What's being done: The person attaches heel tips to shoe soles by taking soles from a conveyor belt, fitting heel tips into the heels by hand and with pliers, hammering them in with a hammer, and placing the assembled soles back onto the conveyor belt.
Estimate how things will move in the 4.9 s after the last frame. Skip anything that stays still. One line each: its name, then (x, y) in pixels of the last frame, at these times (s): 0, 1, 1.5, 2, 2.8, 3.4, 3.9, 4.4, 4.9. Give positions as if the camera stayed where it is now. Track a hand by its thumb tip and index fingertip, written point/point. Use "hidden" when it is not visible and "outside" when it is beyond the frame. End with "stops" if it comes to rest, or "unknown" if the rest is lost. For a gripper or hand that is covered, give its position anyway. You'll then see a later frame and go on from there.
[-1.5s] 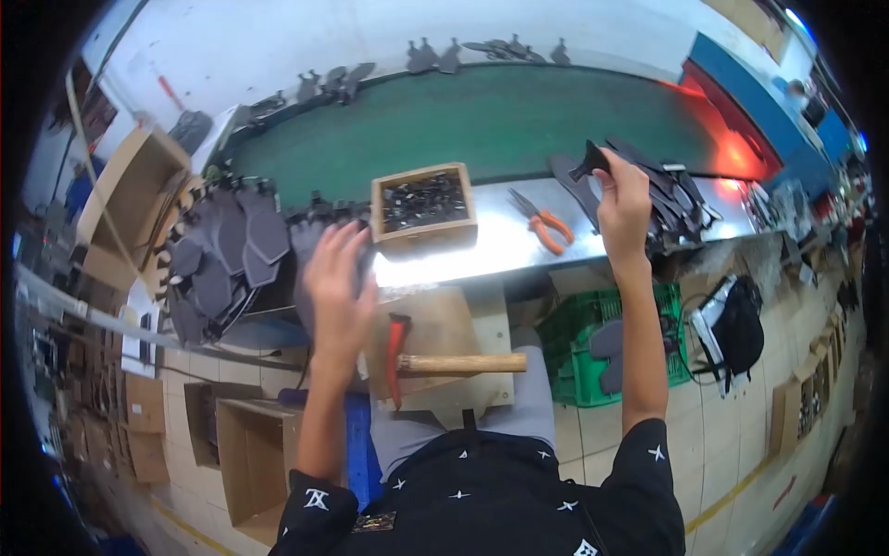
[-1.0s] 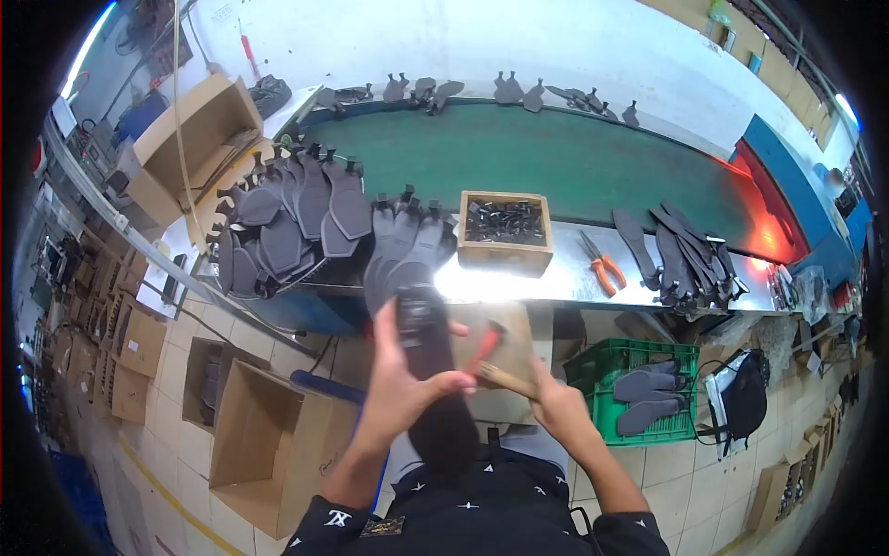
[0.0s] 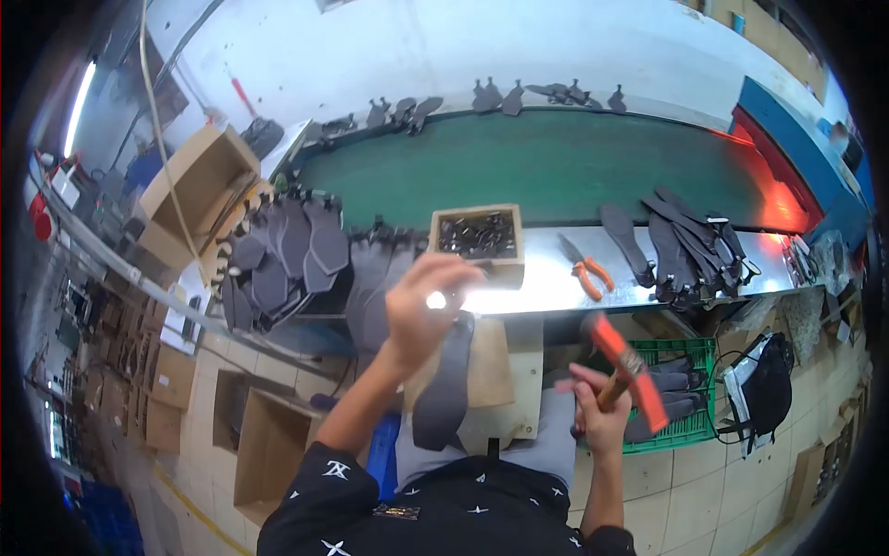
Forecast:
red-headed hammer with wooden handle: (620, 381) (494, 301) (466, 328) (462, 336) (523, 343) (514, 336) (478, 381) stops
dark gray heeled shoe sole: (444, 386) (444, 390) (452, 402) (450, 405) (455, 402) (454, 407) (446, 502) (441, 523) (401, 291)
small black heel tip: hidden (445, 326) (440, 338) (443, 337) (447, 336) (445, 351) (450, 441) (461, 475) hidden
left hand: (471, 279)/(470, 272) (455, 337)/(452, 319) (445, 346)/(443, 329) (446, 347)/(443, 330) (451, 355)/(442, 320) (445, 363)/(449, 347) (443, 463)/(438, 472) (446, 496)/(465, 491) (399, 271)/(385, 241)
right hand: (577, 387)/(574, 371) (463, 329)/(467, 316) (459, 340)/(455, 327) (457, 344)/(450, 327) (479, 390)/(475, 351) (489, 378)/(491, 345) (440, 448)/(432, 417) (450, 479)/(452, 462) (675, 331)/(663, 336)

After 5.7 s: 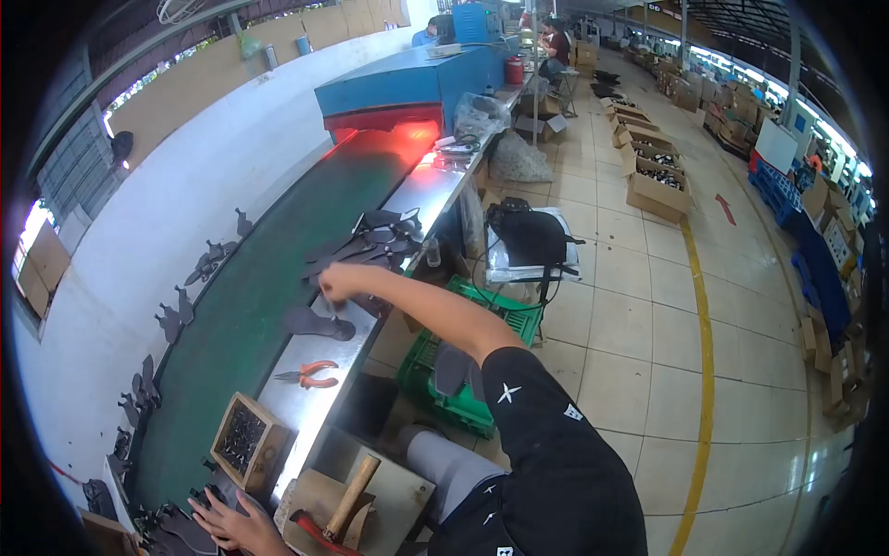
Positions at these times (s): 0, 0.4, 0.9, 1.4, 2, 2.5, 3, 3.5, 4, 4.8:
red-headed hammer with wooden handle: (344, 512) (344, 512) (394, 458) (460, 422) (383, 419) (321, 460) (304, 481) (281, 464) (290, 496) (286, 485)
dark gray heeled shoe sole: (328, 264) (213, 480) (333, 540) (341, 530) (341, 530) (341, 530) (341, 530) (345, 530) (355, 531) (354, 530)
small black heel tip: hidden hidden hidden hidden (225, 442) (280, 524) (295, 544) (275, 516) (280, 517) (287, 519)
left hand: (235, 495)/(202, 494) (245, 479)/(228, 463) (299, 522)/(252, 528) (241, 453)/(240, 451) (228, 449)/(221, 439) (286, 536)/(265, 529) (311, 546)/(282, 545) (290, 516)/(266, 513) (292, 527)/(279, 520) (296, 524)/(259, 516)
right hand: (329, 300)/(330, 295) (249, 505)/(235, 498) (417, 450)/(386, 443) (455, 442)/(451, 443) (367, 446)/(355, 439) (287, 524)/(274, 515) (292, 545)/(294, 540) (281, 513)/(275, 506) (291, 518)/(278, 516) (288, 538)/(261, 522)

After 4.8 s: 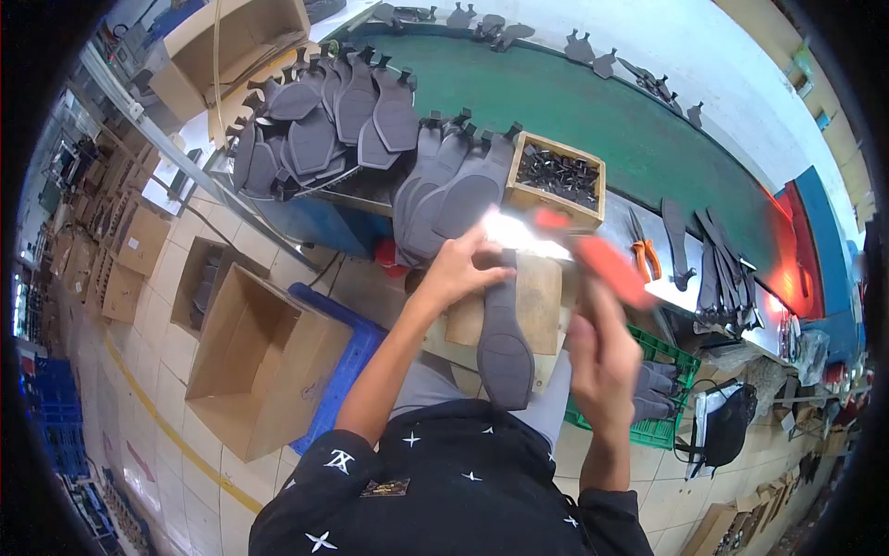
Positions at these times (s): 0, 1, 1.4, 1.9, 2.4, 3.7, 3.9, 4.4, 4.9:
red-headed hammer with wooden handle: (594, 278) (516, 323) (525, 329) stops
dark gray heeled shoe sole: (503, 334) (501, 447) (506, 514) (509, 536) (507, 540) (496, 426) (479, 356) (428, 188) (428, 188)
dark gray heeled shoe sole: hidden hidden hidden hidden hidden hidden hidden (713, 281) (687, 209)
small black heel tip: (508, 257) (520, 378) (541, 458) (539, 469) (546, 466) (530, 354) hidden hidden hidden
left hand: (506, 271)/(495, 216) (512, 404)/(506, 407) (510, 481)/(521, 479) (505, 488)/(512, 487) (512, 486)/(514, 485) (527, 380)/(544, 378) (519, 309)/(517, 267) (417, 133)/(416, 103) (664, 225)/(662, 166)
right hand: (578, 320)/(588, 276) (525, 354)/(517, 317) (533, 472)/(527, 439) (536, 479)/(529, 447) (541, 477)/(532, 445) (668, 440)/(659, 415) (634, 430)/(630, 409) (702, 303)/(707, 302) (769, 232)/(724, 235)

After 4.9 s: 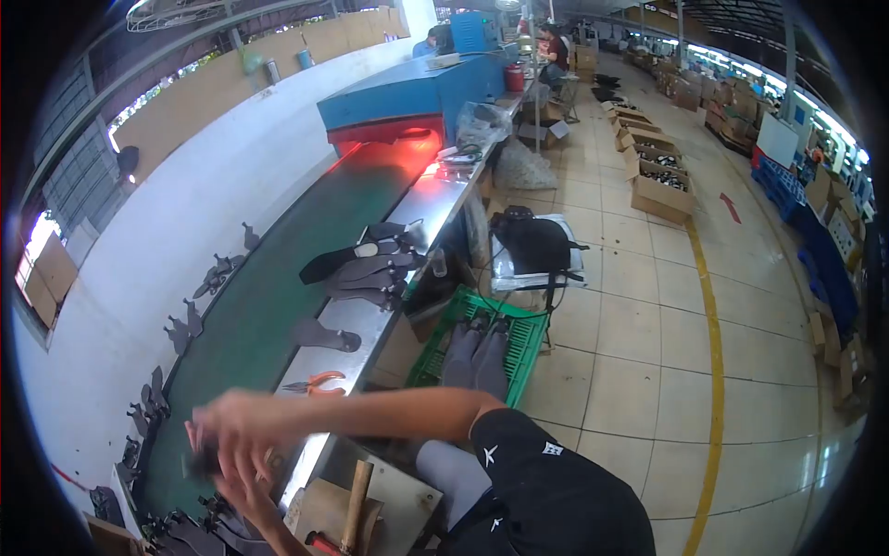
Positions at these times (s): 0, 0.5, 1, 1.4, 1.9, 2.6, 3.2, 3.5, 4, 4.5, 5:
red-headed hammer with wooden handle: (353, 517) (409, 494) (475, 435) (399, 395) (297, 400) (287, 520) (270, 486) (275, 520) (272, 522) (278, 514) (299, 537)
dark gray heeled shoe sole: (211, 459) (341, 547) (354, 547) (354, 547) (354, 547) (354, 547) (354, 547) (356, 548) (355, 552) (354, 553) (362, 548)
small black heel tip: hidden hidden hidden hidden (225, 443) outside (294, 526) (295, 528) (296, 530) (296, 531) (310, 549)
left hand: (236, 457)/(201, 441) (296, 527)/(261, 526) (250, 448)/(244, 443) (258, 441)/(255, 436) (222, 445)/(226, 441) outside (286, 546)/(266, 545) (312, 532)/(296, 527) (306, 535)/(293, 526) (312, 536)/(264, 531) (311, 536)/(297, 526)
right hand: (199, 411)/(213, 450) (436, 481)/(428, 475) (453, 463)/(460, 465) (389, 424)/(407, 434) (299, 444)/(322, 452) outside/(309, 555) (300, 527)/(297, 520) (297, 529)/(287, 524) (306, 537)/(283, 524) (328, 548)/(297, 528) (326, 541)/(296, 526)

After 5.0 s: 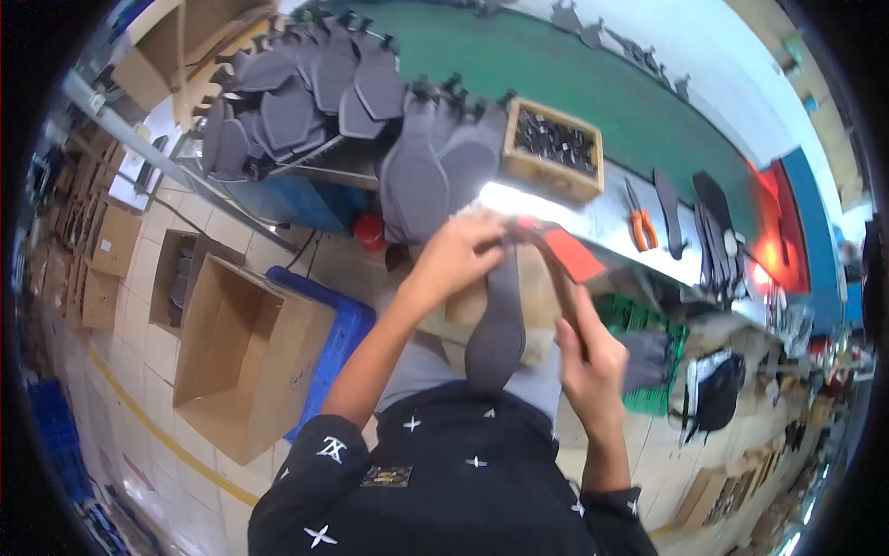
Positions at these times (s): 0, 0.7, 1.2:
red-headed hammer with wooden handle: (560, 275) (524, 287) (524, 287)
dark gray heeled shoe sole: (497, 320) (519, 454) (530, 469)
small black heel tip: (522, 279) (549, 374) (558, 388)
left hand: (504, 255)/(507, 232) (550, 399)/(538, 416) (560, 412)/(568, 427)
right hand: (562, 312)/(580, 273) (578, 379)/(526, 362) (594, 372)/(533, 395)

